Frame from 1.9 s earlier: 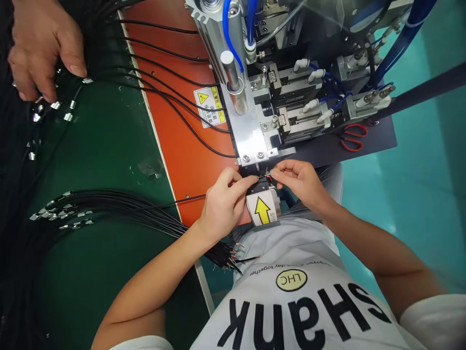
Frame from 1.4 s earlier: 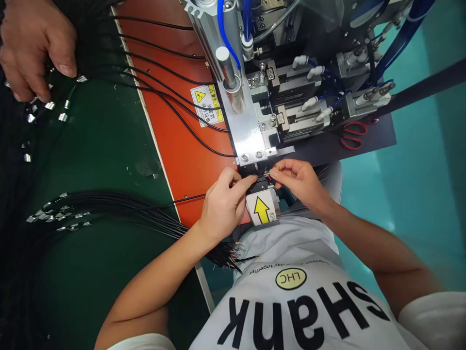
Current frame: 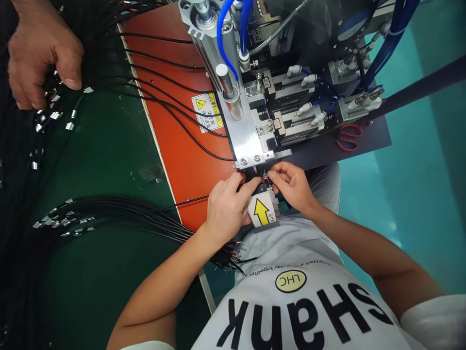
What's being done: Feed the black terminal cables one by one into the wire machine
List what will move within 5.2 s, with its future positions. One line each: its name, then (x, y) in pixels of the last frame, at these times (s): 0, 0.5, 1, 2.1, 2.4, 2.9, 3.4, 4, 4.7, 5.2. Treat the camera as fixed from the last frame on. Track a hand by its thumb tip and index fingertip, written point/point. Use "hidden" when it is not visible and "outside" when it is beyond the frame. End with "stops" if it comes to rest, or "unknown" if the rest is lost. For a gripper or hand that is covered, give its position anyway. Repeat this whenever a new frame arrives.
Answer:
black terminal cable: (179, 203) (179, 202) (179, 202) (179, 202) (180, 202) (177, 197) (173, 189) (168, 155) (150, 135) (150, 135)
black terminal cable: hidden hidden hidden hidden hidden hidden hidden hidden (137, 228) (121, 241)
left hand: (248, 190)/(258, 179) (249, 191)/(259, 181) (246, 189)/(260, 182) (251, 194)/(259, 181) (248, 191)/(259, 181) (226, 216)/(224, 192) (222, 205)/(219, 180) (110, 178)/(120, 180) (134, 229)/(132, 233) (233, 253)/(231, 246)
right hand: (268, 173)/(272, 176) (269, 174)/(269, 176) (278, 178)/(276, 172) (268, 173)/(270, 178) (269, 170)/(271, 178) (267, 173)/(270, 179) (287, 183)/(281, 187) (306, 187)/(302, 186) (295, 215)/(290, 217) (281, 212)/(277, 217)

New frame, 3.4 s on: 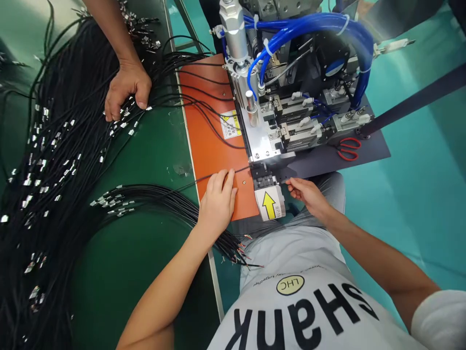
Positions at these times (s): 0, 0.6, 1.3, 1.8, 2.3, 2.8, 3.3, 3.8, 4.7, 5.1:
black terminal cable: (197, 181) (195, 156) (185, 139) stops
black terminal cable: hidden hidden (171, 202) (175, 191) (200, 186) (201, 188) (200, 192) (201, 191) (198, 193) (197, 194)
left hand: (237, 189)/(235, 170) (159, 164)/(163, 168) (170, 202)/(167, 207) (246, 210)/(244, 212) (271, 183)/(271, 188) (269, 192)/(271, 192) (265, 185)/(265, 187) (266, 186)/(270, 181) (265, 183)/(263, 183) (265, 183)/(263, 185)
right hand: (290, 178)/(286, 183) (306, 180)/(303, 181) (294, 191)/(291, 197) (283, 189)/(280, 196) (275, 186)/(273, 181) (287, 178)/(286, 179) (279, 197)/(269, 183) (270, 186)/(271, 188) stops

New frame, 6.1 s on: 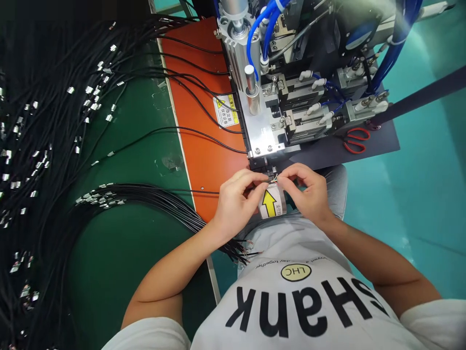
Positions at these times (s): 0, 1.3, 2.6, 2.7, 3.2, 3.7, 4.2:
black terminal cable: (188, 191) (196, 174) stops
left hand: (267, 187)/(268, 182) (256, 176)/(266, 169) stops
right hand: (280, 179)/(279, 183) (277, 165)/(278, 169) stops

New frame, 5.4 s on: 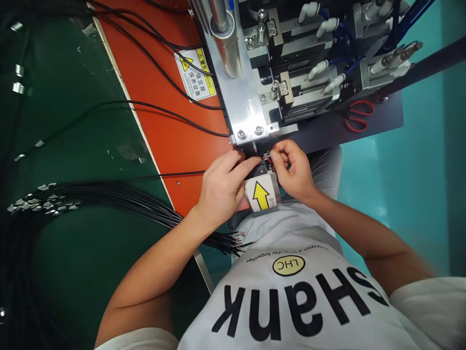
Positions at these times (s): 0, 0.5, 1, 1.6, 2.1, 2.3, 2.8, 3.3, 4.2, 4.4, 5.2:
black terminal cable: (156, 175) (162, 170) (169, 165) (175, 157) (171, 162) (162, 162) (124, 178) hidden hidden hidden outside
small bundle of black cables: (122, 196) (122, 196) (122, 196) (122, 196) (122, 196) (122, 196) (122, 196) (122, 196) (122, 196) (122, 196) (150, 215)
left hand: (244, 172)/(260, 160) (244, 169)/(259, 161) (245, 170)/(259, 162) (247, 167)/(258, 162) (247, 171)/(261, 163) (246, 172)/(260, 161) (245, 172)/(258, 163) (222, 175)/(235, 168) (212, 186)/(225, 176) (187, 191)/(201, 181) (82, 167)/(101, 166)
right hand: (272, 154)/(273, 157) (272, 154)/(273, 157) (272, 151)/(273, 154) (276, 155)/(275, 158) (277, 152)/(276, 156) (271, 152)/(273, 157) (272, 152)/(272, 161) (274, 155)/(274, 162) (277, 159)/(274, 166) (277, 158)/(275, 164) (206, 294)/(209, 241)

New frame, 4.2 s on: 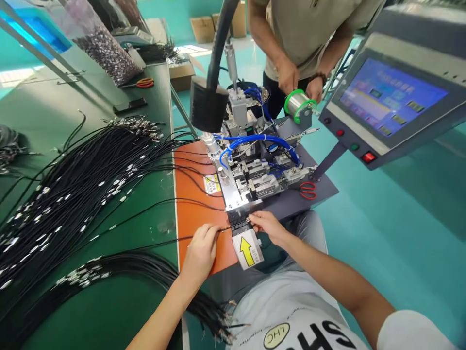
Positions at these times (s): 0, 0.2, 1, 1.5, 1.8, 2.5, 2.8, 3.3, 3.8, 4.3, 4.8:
black terminal cable: (181, 238) (183, 237) (180, 214) (178, 189) stops
small bundle of black cables: (154, 267) (154, 267) (168, 272) (170, 269) (166, 268) (152, 282) (158, 296) (137, 297) (126, 304) (156, 277) (158, 250)
black terminal cable: hidden hidden hidden hidden hidden hidden hidden (129, 303) (133, 294) (157, 255) (180, 247)
left hand: (216, 235)/(223, 229) (201, 240)/(210, 234) (151, 232)/(157, 232) (117, 249)/(115, 244) (120, 235)/(120, 236) (128, 236)/(121, 236) (162, 286)/(140, 271) (131, 285)/(120, 264) (126, 295)/(128, 263) (155, 278)/(160, 257) (178, 262)/(179, 238)
right hand: (249, 215)/(252, 221) (249, 214)/(252, 220) (199, 345)/(207, 295) outside/(194, 343) outside outside (163, 344)/(172, 338) outside/(149, 340) (132, 329)/(144, 321) (193, 265)/(191, 266) (219, 278)/(217, 272)

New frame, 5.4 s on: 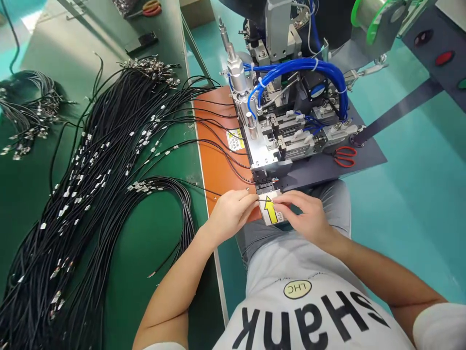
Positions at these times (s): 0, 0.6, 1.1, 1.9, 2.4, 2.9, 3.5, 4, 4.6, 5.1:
left hand: (256, 205)/(259, 202) (272, 200)/(271, 204) (265, 201)/(268, 201) (262, 205)/(267, 205) (263, 204)/(267, 202) (265, 203)/(266, 199) (264, 196)/(261, 197) (253, 189)/(258, 184) (246, 197)/(259, 186) (243, 198)/(255, 187)
right hand: (279, 205)/(274, 203) (290, 183)/(291, 190) (271, 198)/(275, 197) (277, 198)/(267, 197) (280, 196)/(271, 195) (268, 201)/(270, 202) (263, 201)/(265, 204) (271, 210)/(273, 214) (272, 235)/(274, 239) (272, 239)/(274, 243)

